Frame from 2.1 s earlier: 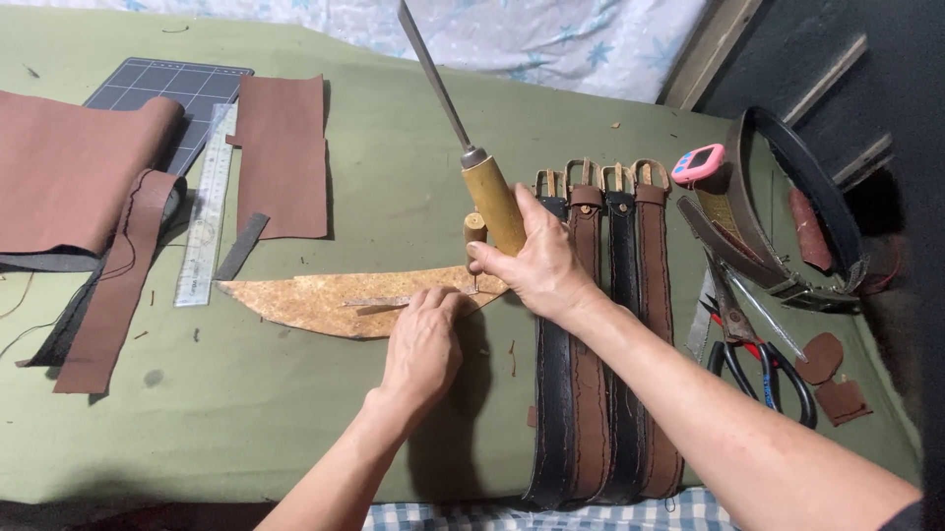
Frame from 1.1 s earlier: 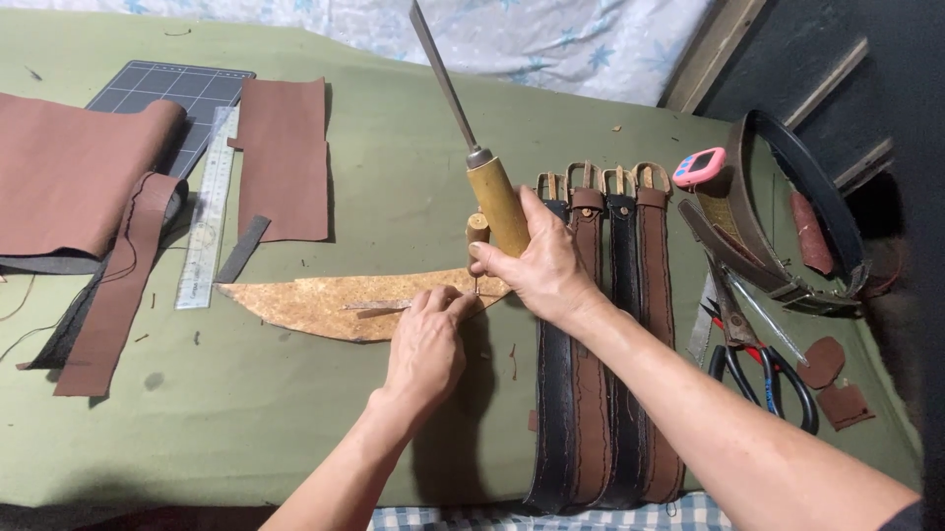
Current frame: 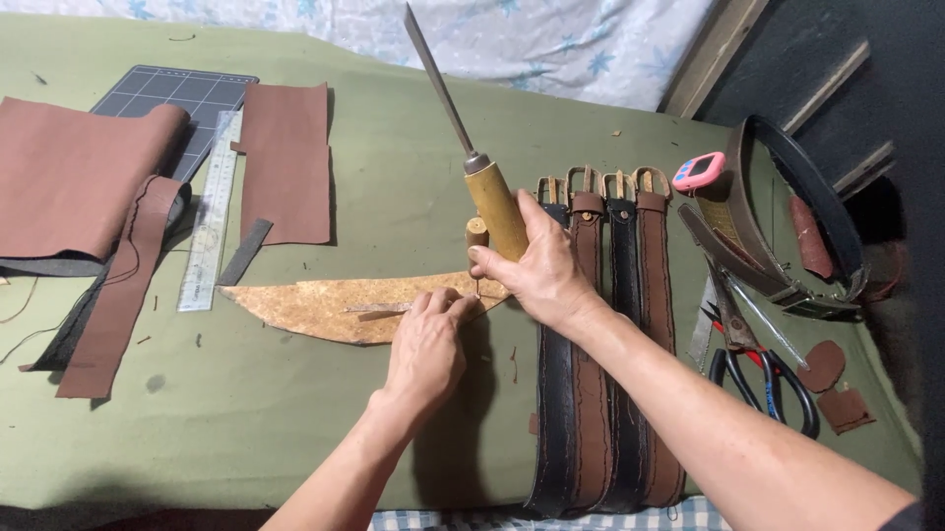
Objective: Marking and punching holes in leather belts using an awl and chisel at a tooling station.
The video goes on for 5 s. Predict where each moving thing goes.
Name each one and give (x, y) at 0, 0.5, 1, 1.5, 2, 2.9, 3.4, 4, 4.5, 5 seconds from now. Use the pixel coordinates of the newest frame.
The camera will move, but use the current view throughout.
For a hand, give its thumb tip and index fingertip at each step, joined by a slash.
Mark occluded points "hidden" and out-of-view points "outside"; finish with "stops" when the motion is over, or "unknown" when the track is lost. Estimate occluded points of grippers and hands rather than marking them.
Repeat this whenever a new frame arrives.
wooden-handled chisel: (480, 168) (483, 169) (488, 171) (500, 169) (505, 168) (542, 269) (540, 283) (540, 283) (600, 172) (624, 152)
wooden-handled awl: (477, 243) (480, 245) (482, 246) (486, 242) (492, 235) (496, 247) stops
left hand: (446, 337)/(473, 307) (445, 339)/(473, 306) (458, 316)/(457, 260) (490, 274)/(487, 213) (490, 254)/(494, 214) (501, 263)/(504, 243) (507, 263)/(495, 268) (504, 266)/(498, 266) (502, 266)/(497, 251) (504, 268)/(496, 270)
right hand: (472, 250)/(487, 213) (473, 253)/(489, 213) (474, 257)/(488, 216) (485, 251)/(503, 215) (487, 245)/(506, 213) (555, 331)/(565, 295) (553, 353)/(564, 308) (560, 349)/(571, 321) (579, 262)/(612, 226) (587, 261)/(636, 221)

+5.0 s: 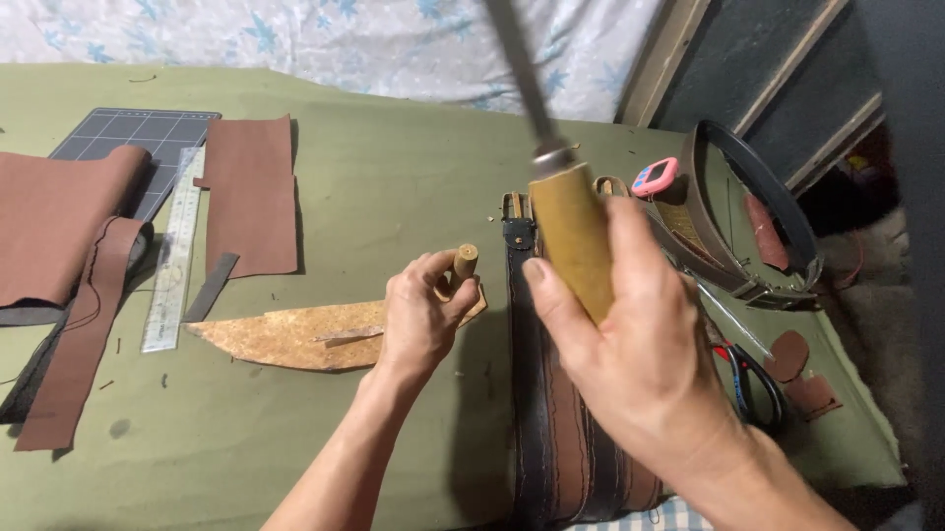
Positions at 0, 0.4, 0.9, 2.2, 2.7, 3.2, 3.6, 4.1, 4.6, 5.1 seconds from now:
wooden-handled chisel: (557, 165) (545, 180) (553, 184) (591, 73) (549, 177) (493, 297) (499, 295) (490, 285) (507, 211) (555, 127)
left hand: (469, 283)/(462, 286) (468, 282)/(464, 279) (469, 282)/(465, 285) (458, 275)/(446, 289) (457, 277)/(445, 291) (463, 286)/(453, 292) (468, 287)/(459, 290) (463, 287)/(446, 296) (459, 288)/(442, 297) (458, 287)/(437, 301)
right hand: (531, 271)/(577, 229) (525, 279)/(564, 252) (521, 283)/(573, 265) (557, 205)/(574, 202) (518, 272)/(549, 252) (504, 358)/(505, 338) (503, 354)/(514, 320) (505, 347)/(512, 353) (511, 284)/(540, 288) (518, 229)/(547, 228)

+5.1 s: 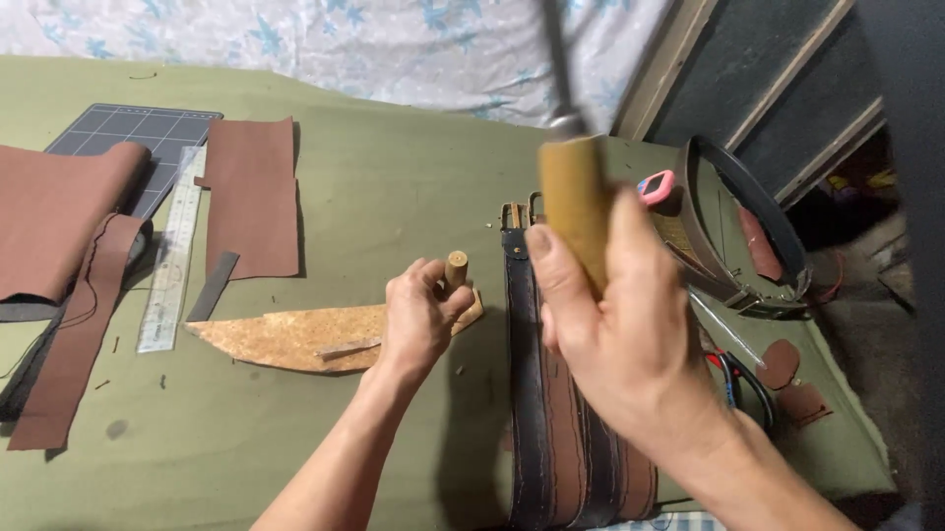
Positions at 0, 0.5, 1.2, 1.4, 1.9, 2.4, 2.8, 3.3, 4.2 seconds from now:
wooden-handled chisel: (567, 139) (572, 123) (560, 252) (531, 286) (491, 349) (490, 351) (488, 352) (475, 354) (475, 354)
wooden-handled awl: (456, 271) (455, 272) (394, 231) (385, 231) (415, 272) (385, 237) (340, 217) (356, 266) (377, 299)
thin tan strip: (366, 347) (366, 347) (394, 312) (388, 307) (423, 321) (404, 377) (437, 296) (452, 308) (454, 321)
curved tan board: (332, 339) (332, 339) (350, 325) (347, 318) (324, 327) (320, 336) (338, 322) stops
left hand: (461, 292)/(440, 305) (462, 294)/(448, 299) (416, 229)/(415, 241) (409, 226)/(406, 225) (436, 276)/(424, 288) (407, 211)/(402, 248) (301, 195)/(307, 212) (321, 260)/(335, 277) (352, 304)/(358, 309)
right hand: (535, 234)/(559, 235) (554, 229)/(563, 249) (553, 313)/(557, 324) (535, 336)/(547, 327) (497, 393)/(517, 383) (500, 399)/(525, 365) (487, 401)/(517, 410) (563, 293)/(564, 294) (668, 270)/(651, 274)

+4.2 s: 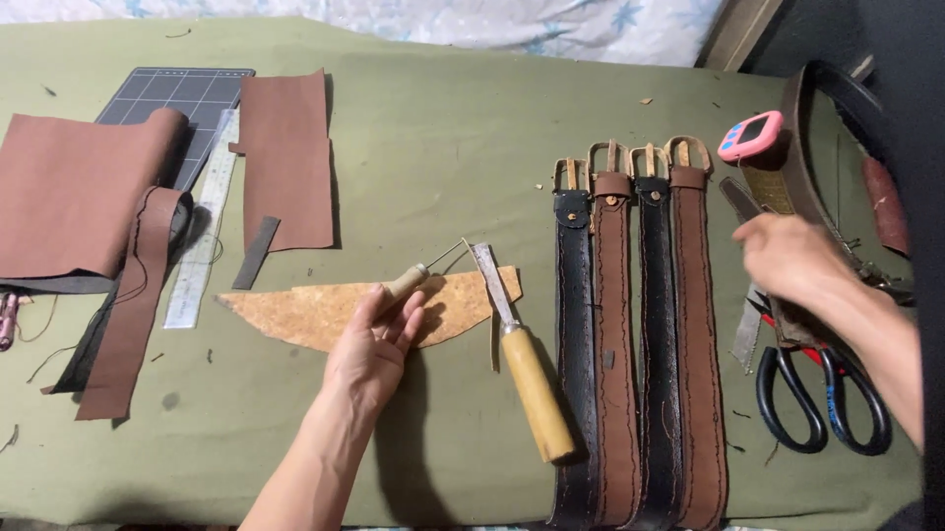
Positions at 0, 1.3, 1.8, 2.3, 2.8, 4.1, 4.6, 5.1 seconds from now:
wooden-handled awl: (408, 280) (409, 281) (411, 280) (414, 282) (411, 280) (409, 286) (390, 274) (429, 256)
thin tan strip: (492, 305) (492, 306) (491, 307) (494, 310) (491, 306) (491, 309) (490, 286) (552, 278)
pink digital timer: (750, 136) (751, 135) (744, 112) (681, 103) stops
left hand: (381, 288)/(389, 292) (381, 284)/(410, 281) (382, 291)/(399, 290) (382, 292)/(402, 290) (382, 287)/(400, 288) (383, 290)/(411, 285) (360, 284)/(373, 294) (387, 269)/(400, 279)
right hand: (760, 245)/(736, 247) (761, 115)/(770, 138) (763, 125)/(775, 112) (690, 113)/(694, 86) (680, 121)/(697, 84) (703, 117)/(732, 89) (593, 288)/(598, 255) (657, 308)/(683, 301)

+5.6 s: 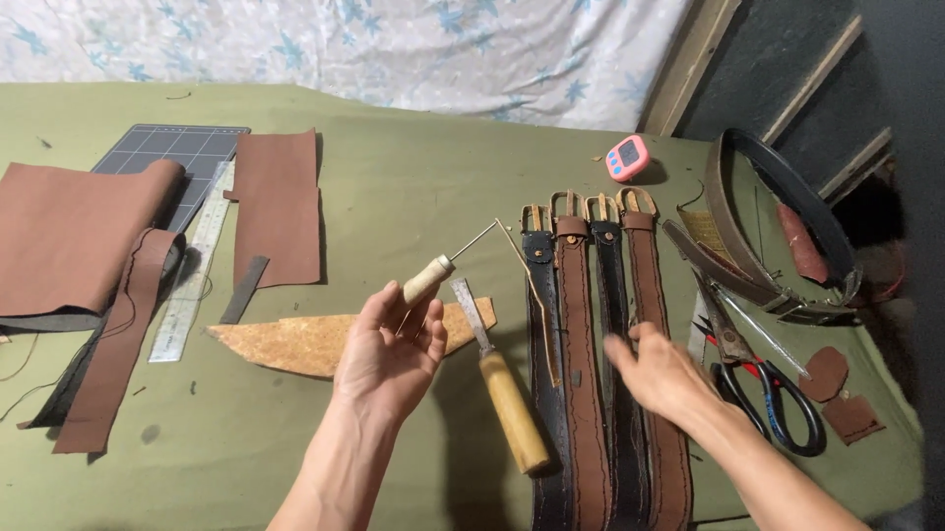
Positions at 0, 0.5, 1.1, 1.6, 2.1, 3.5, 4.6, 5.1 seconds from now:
wooden-handled awl: (430, 277) (445, 259) (498, 270) (516, 270) (460, 240) (437, 211) (443, 215) (430, 221)
thin tan strip: (540, 302) (555, 307) (538, 340) (551, 294) (494, 278) (558, 282) (577, 316) (564, 324)
left hand: (395, 288)/(405, 297) (406, 261)/(421, 260) (497, 252)/(490, 246) (550, 276)/(535, 264) (489, 242)/(477, 226) (392, 206)/(392, 222) (418, 204)/(437, 200) (395, 198)/(413, 223)
right hand: (619, 344)/(638, 344) (611, 213)/(602, 208) (580, 273)/(567, 254) (575, 291)/(582, 264) (663, 294)/(685, 269) (549, 171)/(541, 169) (571, 202)/(567, 207) (561, 210)/(550, 212)

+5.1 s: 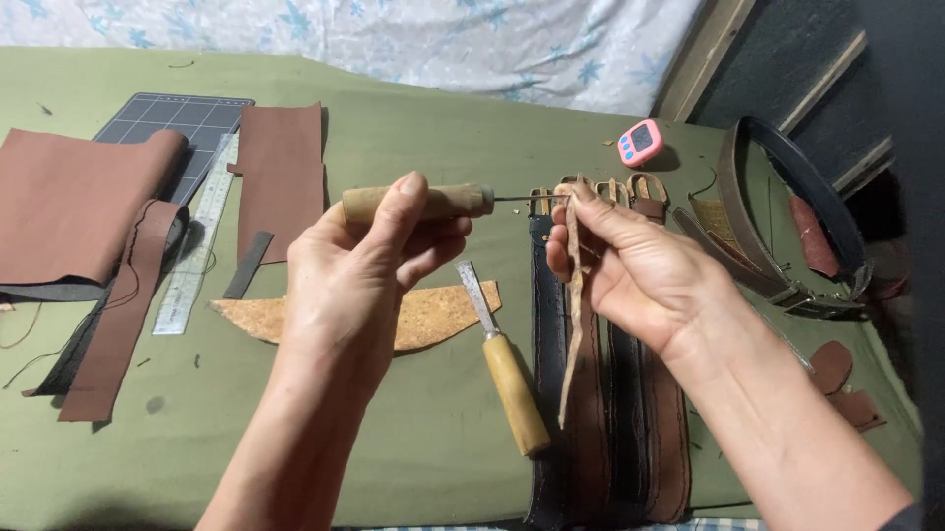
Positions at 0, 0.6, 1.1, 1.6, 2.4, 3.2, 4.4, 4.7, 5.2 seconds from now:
wooden-handled chisel: (496, 344) (496, 344) (496, 344) (496, 344) (496, 344) (497, 345) (644, 257) (542, 254) (506, 266)
wooden-handled awl: (449, 201) (452, 211) (451, 213) (428, 210) (401, 224) (333, 193) (451, 245) (472, 239) (462, 242)
thin tan strip: (576, 310) (585, 336) (588, 338) (535, 325) (517, 309) (469, 314) (558, 288) (510, 288) (510, 288)
left hand: (415, 176)/(431, 202) (441, 198)/(441, 193) (441, 204)/(442, 196) (421, 189)/(420, 190) (358, 221)/(353, 239) (350, 182)/(336, 199) (471, 256)/(458, 257) (482, 260)/(477, 253) (475, 255)/(466, 262)
right hand: (577, 194)/(566, 196) (571, 223)/(564, 220) (566, 223)/(552, 220) (523, 241)/(512, 231) (517, 224)/(509, 205) (501, 341)/(493, 318) (633, 260)/(635, 240) (549, 295)/(554, 248) (504, 295)/(506, 286)

